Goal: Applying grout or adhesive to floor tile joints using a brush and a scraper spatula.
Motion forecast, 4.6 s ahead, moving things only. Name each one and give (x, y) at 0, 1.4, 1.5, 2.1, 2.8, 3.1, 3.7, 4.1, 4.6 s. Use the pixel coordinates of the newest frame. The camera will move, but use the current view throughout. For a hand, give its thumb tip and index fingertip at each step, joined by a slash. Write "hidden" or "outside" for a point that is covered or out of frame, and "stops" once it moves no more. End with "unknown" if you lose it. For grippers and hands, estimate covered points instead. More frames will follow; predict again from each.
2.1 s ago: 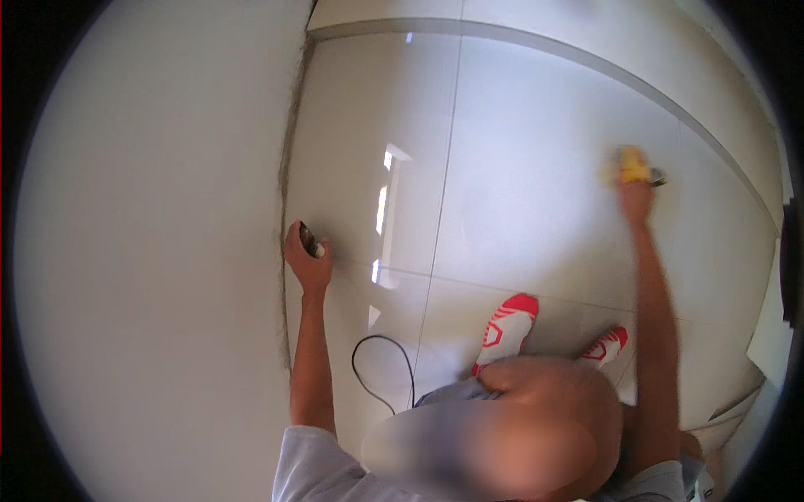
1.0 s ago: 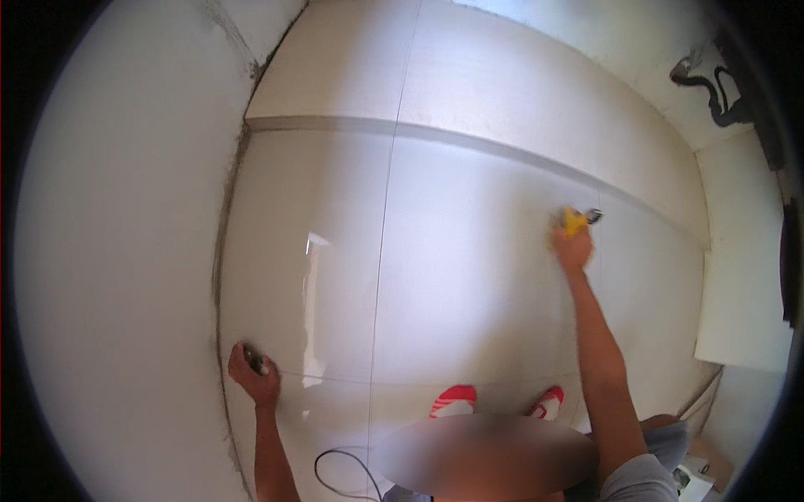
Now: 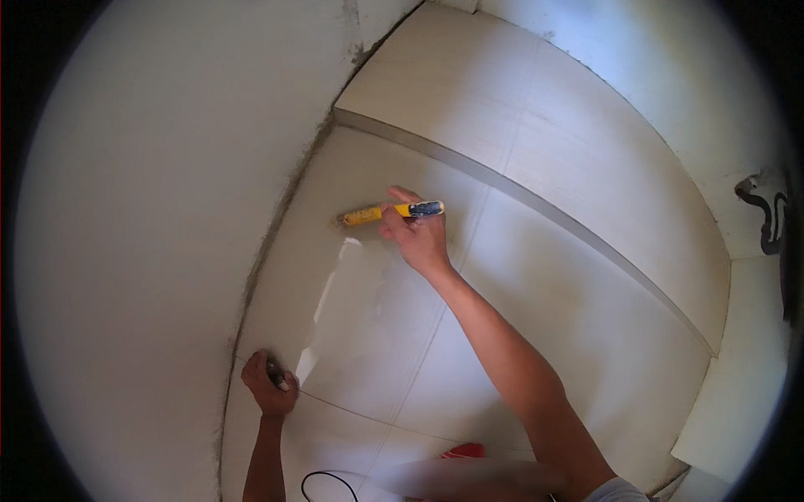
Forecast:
yellow-handled paintbrush: (381, 213) (461, 188) (583, 265) (663, 403) (663, 427) (599, 428) (649, 410) (569, 398) (548, 438)
small dark scraper: (276, 374) (275, 367) (262, 367) hidden hidden (407, 362) (466, 378) (658, 389) (690, 367)
right hand: (389, 207)/(390, 195) (466, 196)/(468, 185) (589, 272)/(589, 263) (654, 399)/(657, 399) (678, 426)/(671, 413) (595, 429)/(597, 410) (640, 412)/(642, 411) (571, 401)/(567, 395) (542, 452)/(549, 433)

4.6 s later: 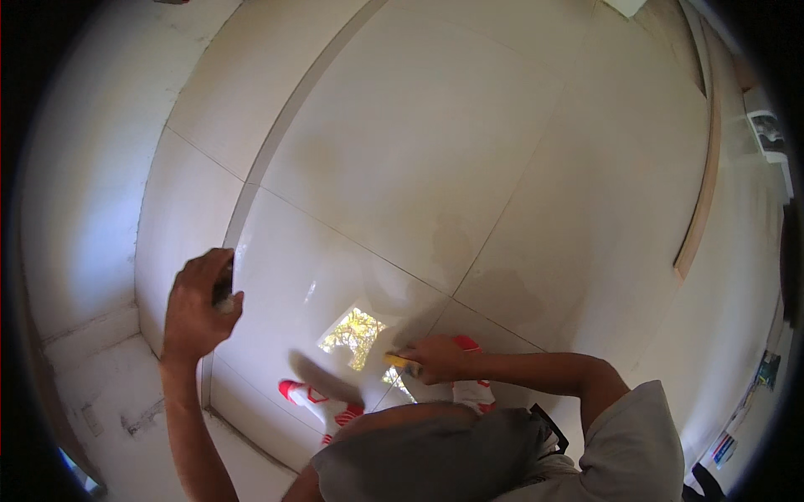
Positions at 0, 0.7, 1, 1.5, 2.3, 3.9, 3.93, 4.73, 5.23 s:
yellow-handled paintbrush: (401, 363) (396, 218) (363, 192) (442, 223) (505, 164) (477, 166) (476, 169) (362, 159) (275, 322)
small dark scraper: (224, 285) (295, 128) (334, 94) hidden hidden hidden hidden (189, 255) (362, 380)
left hand: (234, 296)/(229, 251) (301, 151)/(300, 127) (338, 119)/(339, 90) (354, 138)/(350, 120) (336, 122)/(319, 104) (320, 135)/(306, 118) (320, 137)/(305, 120) (201, 261)/(190, 240) (372, 388)/(364, 364)
right hand: (415, 375)/(399, 356) (412, 223)/(403, 201) (382, 207)/(388, 184) (450, 231)/(455, 215) (513, 188)/(518, 166) (481, 188)/(492, 169) (480, 190)/(491, 171) (361, 186)/(372, 168) (268, 334)/(262, 307)

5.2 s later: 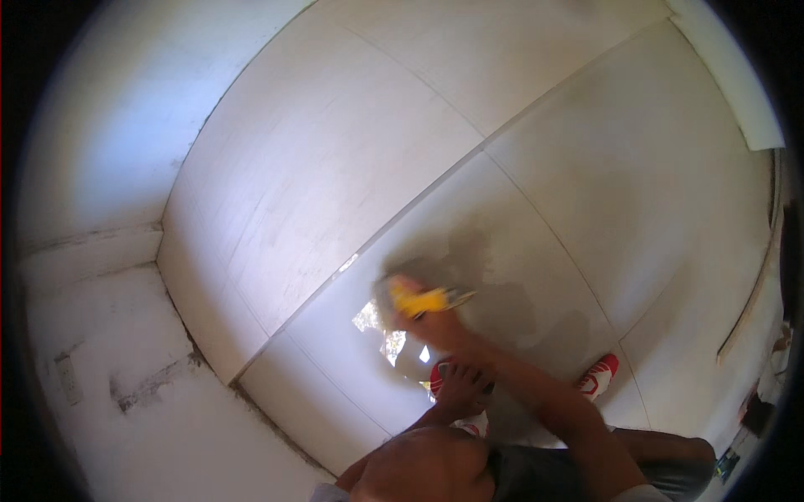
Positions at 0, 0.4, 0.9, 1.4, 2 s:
yellow-handled paintbrush: (417, 301) (601, 128) (439, 263) (463, 275) (528, 158)
small dark scraper: (480, 385) (482, 371) stops
right hand: (400, 313)/(402, 276) (582, 134)/(584, 119) (441, 277)/(429, 248) (447, 284)/(443, 251) (520, 175)/(510, 143)

